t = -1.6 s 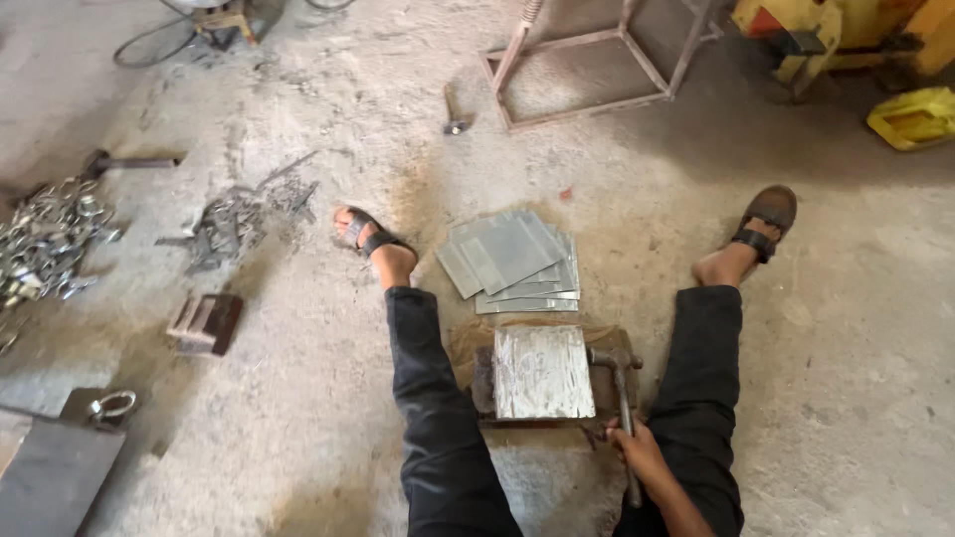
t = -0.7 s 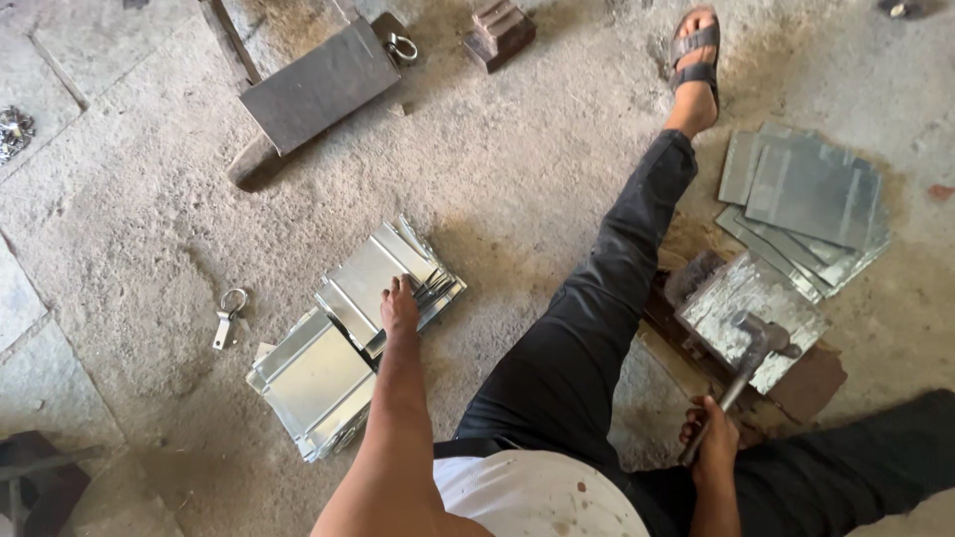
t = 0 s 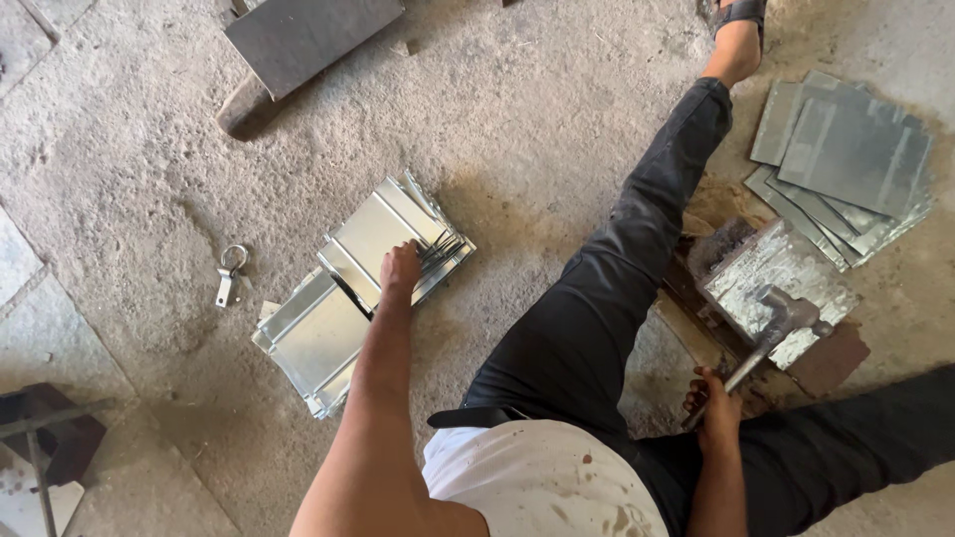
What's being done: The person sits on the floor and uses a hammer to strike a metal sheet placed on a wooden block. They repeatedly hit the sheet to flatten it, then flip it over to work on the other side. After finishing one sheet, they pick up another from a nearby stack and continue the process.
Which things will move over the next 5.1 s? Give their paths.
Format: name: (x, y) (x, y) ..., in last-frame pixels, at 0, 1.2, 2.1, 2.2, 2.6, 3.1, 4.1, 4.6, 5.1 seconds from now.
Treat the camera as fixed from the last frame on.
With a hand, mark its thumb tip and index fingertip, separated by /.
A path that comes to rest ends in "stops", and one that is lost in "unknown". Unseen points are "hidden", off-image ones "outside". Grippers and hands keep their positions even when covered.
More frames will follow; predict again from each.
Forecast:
ball-peen hammer: (758, 354) (762, 394) (735, 392) (729, 392) (734, 395) (948, 436) outside outside outside
ridged square metal sheet: (379, 243) (764, 234) (773, 258) (769, 259) (788, 250) (810, 250) (806, 249) (796, 260) (789, 260)
left hand: (416, 259)/(415, 248) (721, 193)/(717, 199) (739, 264)/(696, 235) (737, 258)/(699, 232) (757, 247)/(733, 222) (778, 260)/(755, 224) (767, 255)/(746, 225) (763, 259)/(744, 226) (756, 260)/(736, 227)
right hand: (707, 370)/(697, 372) (742, 416)/(715, 411) (692, 408)/(707, 411) (689, 409)/(702, 414) (705, 415)/(700, 422) (880, 481)/(837, 444) (852, 456)/(827, 443) outside (929, 497)/(866, 484)

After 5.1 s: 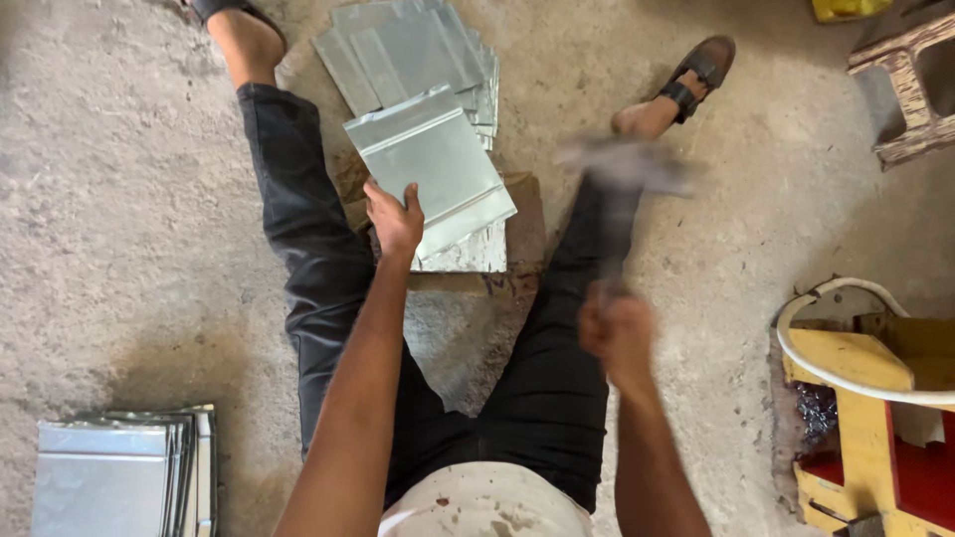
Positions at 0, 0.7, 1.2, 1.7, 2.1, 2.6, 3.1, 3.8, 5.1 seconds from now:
ball-peen hammer: (619, 224) (680, 225) (528, 254) (544, 263) (801, 275) (605, 213) (554, 234) (570, 241) (528, 236)
left hand: (414, 185)/(376, 173) (410, 190)/(382, 179) (398, 187)/(362, 173) (408, 189)/(353, 176) (414, 192)/(359, 176) (409, 192)/(357, 178) stops
right hand: (625, 296)/(598, 311) (641, 300)/(611, 306) (537, 298)/(534, 312) (533, 297)/(529, 296) (710, 317)/(668, 298) (606, 282)/(587, 291) (563, 272)/(552, 287) (555, 275)/(549, 283) (545, 265)/(542, 277)

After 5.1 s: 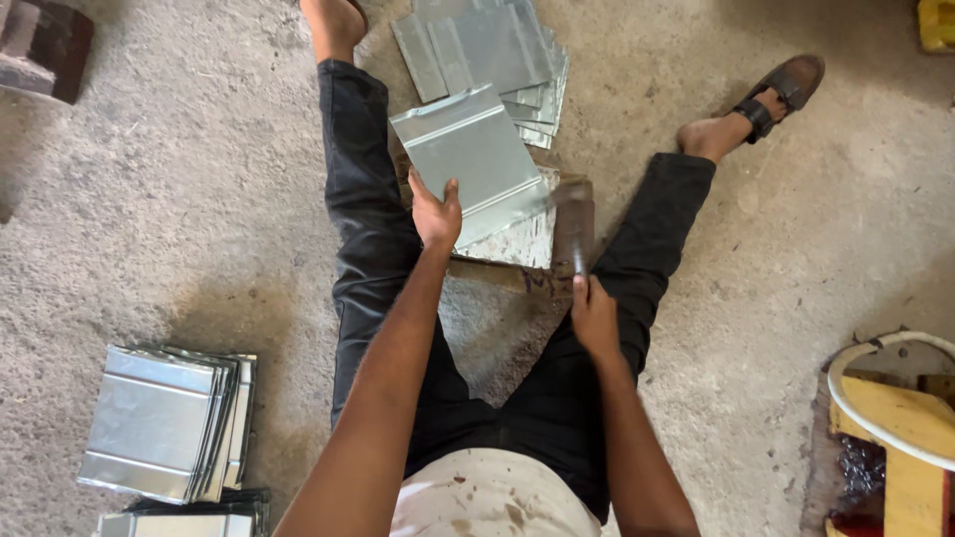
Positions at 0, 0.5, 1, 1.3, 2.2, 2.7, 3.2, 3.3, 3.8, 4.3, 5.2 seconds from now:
ball-peen hammer: (576, 246) (569, 269) (820, 351) (618, 264) (647, 226) (545, 266) (682, 330) (528, 275) (759, 396) (775, 313) (522, 278)
ridged square metal sheet: (470, 166) (474, 166) (487, 163) stops
left hand: (453, 182)/(411, 165) (456, 182)/(419, 168) (478, 175)/(432, 164) (477, 168)/(430, 159) (474, 173)/(430, 161) (473, 172)/(431, 162) (475, 169)/(433, 159) (474, 170)/(433, 160) (475, 171)/(435, 162) (473, 169)/(432, 159) (466, 168)/(437, 162)
right hand: (590, 277)/(584, 289) (570, 309)/(565, 326) (724, 359)/(683, 353) (590, 309)/(583, 305) (640, 300)/(624, 319) (568, 306)/(563, 311) (598, 343)/(596, 328) (551, 317)/(550, 322) (641, 362)/(627, 334) (671, 360)/(636, 328) (543, 313)/(543, 325)

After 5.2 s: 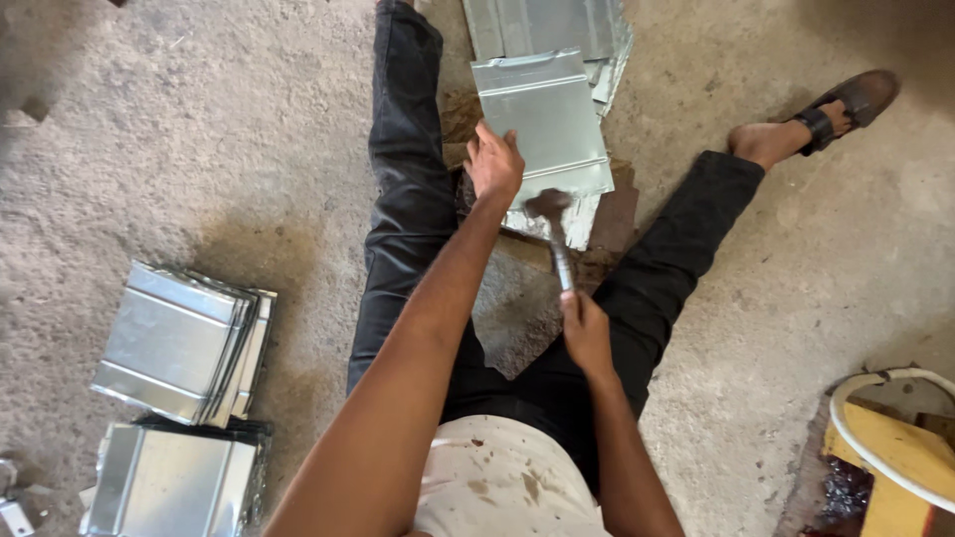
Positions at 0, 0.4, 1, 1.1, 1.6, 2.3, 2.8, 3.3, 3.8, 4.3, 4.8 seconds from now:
ball-peen hammer: (560, 252) (670, 261) (569, 261) (536, 257) (549, 248) (571, 243) (578, 250) (609, 258) (594, 262) (565, 259) (816, 325)
ridged square metal sheet: (542, 128) (539, 129) (537, 126) (535, 127) (535, 119) (519, 156) (504, 157) (558, 152) (530, 135) (536, 110) (539, 105)
left hand: (516, 132)/(486, 121) (509, 131)/(485, 122) (498, 137)/(481, 119) (495, 141)/(479, 123) (492, 127)/(468, 113) (506, 234)/(452, 196) (455, 106)/(441, 112) (508, 198)/(484, 190) (507, 113)/(470, 106) (509, 97)/(479, 104) (523, 104)/(488, 101)
right hand: (577, 290)/(573, 302) (625, 306)/(604, 307) (560, 303)/(561, 296) (552, 297)/(556, 300) (561, 293)/(550, 305) (570, 290)/(555, 297) (581, 290)/(564, 300) (594, 291)/(577, 302) (588, 285)/(571, 288) (556, 302)/(554, 310) (634, 305)/(611, 314)

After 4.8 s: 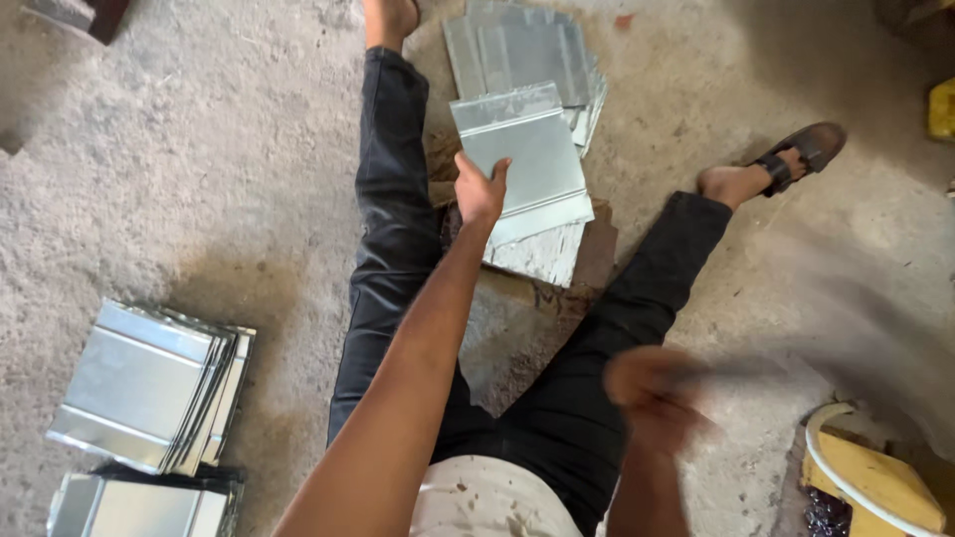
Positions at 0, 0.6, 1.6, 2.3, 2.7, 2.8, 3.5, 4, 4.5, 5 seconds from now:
ball-peen hammer: (783, 365) (599, 262) (869, 488) (873, 498) (692, 257) (884, 337) (893, 286) (680, 231) (720, 252) (661, 258)
ridged square metal sheet: (521, 163) (514, 159) (518, 168) (513, 168) (511, 167) (509, 171) (504, 169) stops
left hand: (506, 162)/(473, 158) (499, 159)/(471, 157) (500, 166)/(473, 164) (493, 166)/(467, 163) (491, 167)/(465, 165) (488, 167)/(462, 165) (485, 170)/(454, 166) (485, 174)/(450, 165) (481, 177)/(437, 163) (481, 177)/(439, 163)
right hand: (618, 349)/(596, 358) (623, 332)/(590, 354) (763, 422)/(714, 374) (793, 437)/(745, 374) (700, 343)/(651, 339) (812, 399)/(737, 362) (785, 343)/(732, 334) (651, 296)/(626, 312) (677, 312)/(642, 321) (632, 310)/(611, 327)

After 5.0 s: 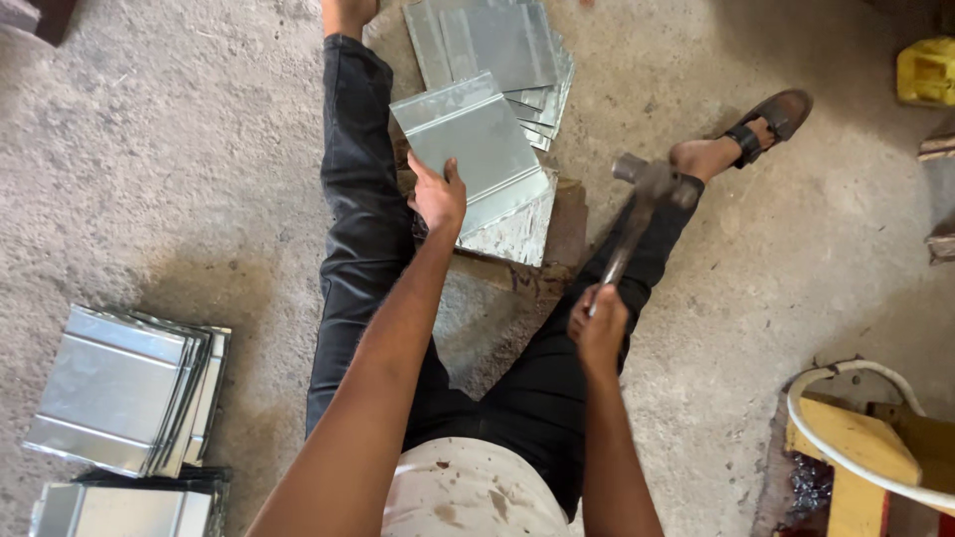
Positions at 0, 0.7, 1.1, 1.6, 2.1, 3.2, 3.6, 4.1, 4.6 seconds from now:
ball-peen hammer: (631, 234) (566, 229) (581, 238) (733, 314) (763, 258) (702, 253) (600, 229) (547, 248) (604, 268)
right hand: (605, 287)/(586, 305) (577, 279)/(566, 294) (575, 286)/(562, 302) (643, 326)/(616, 317) (669, 316)/(633, 314) (649, 320)/(619, 319) (608, 291)/(587, 306) (570, 298)/(562, 306) (578, 313)/(568, 316)

